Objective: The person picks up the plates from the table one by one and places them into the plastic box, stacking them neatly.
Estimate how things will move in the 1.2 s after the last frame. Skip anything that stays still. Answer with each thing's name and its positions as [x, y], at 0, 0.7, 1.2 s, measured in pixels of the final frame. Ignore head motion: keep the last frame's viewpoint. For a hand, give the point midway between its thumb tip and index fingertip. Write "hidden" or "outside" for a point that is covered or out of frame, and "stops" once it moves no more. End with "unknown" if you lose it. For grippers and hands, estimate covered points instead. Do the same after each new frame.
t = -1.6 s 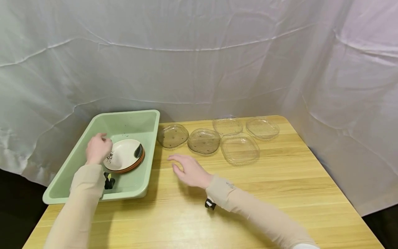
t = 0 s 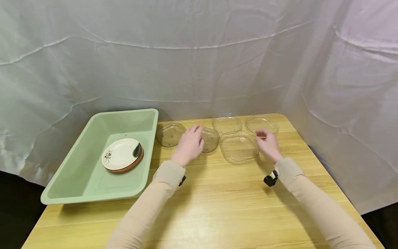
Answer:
left hand: [205, 132] [213, 143] unknown

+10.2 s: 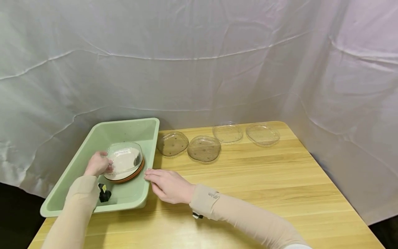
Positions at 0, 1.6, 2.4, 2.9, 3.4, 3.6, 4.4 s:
left hand: [108, 158] [106, 165] [106, 165] [106, 166] [99, 154] [98, 147] unknown

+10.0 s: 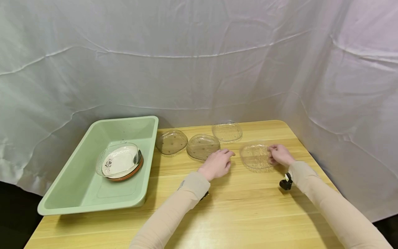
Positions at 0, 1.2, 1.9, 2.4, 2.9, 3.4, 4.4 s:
clear ribbed plastic plate: [257, 156] [254, 156] [245, 152] [234, 146] [222, 142] [213, 143] [210, 147]
left hand: [234, 158] [232, 158] [221, 150] [210, 140] [203, 137] [203, 135] [201, 141]
right hand: [269, 149] [266, 154] [256, 150] [248, 144] [237, 141] [229, 141] [225, 144]

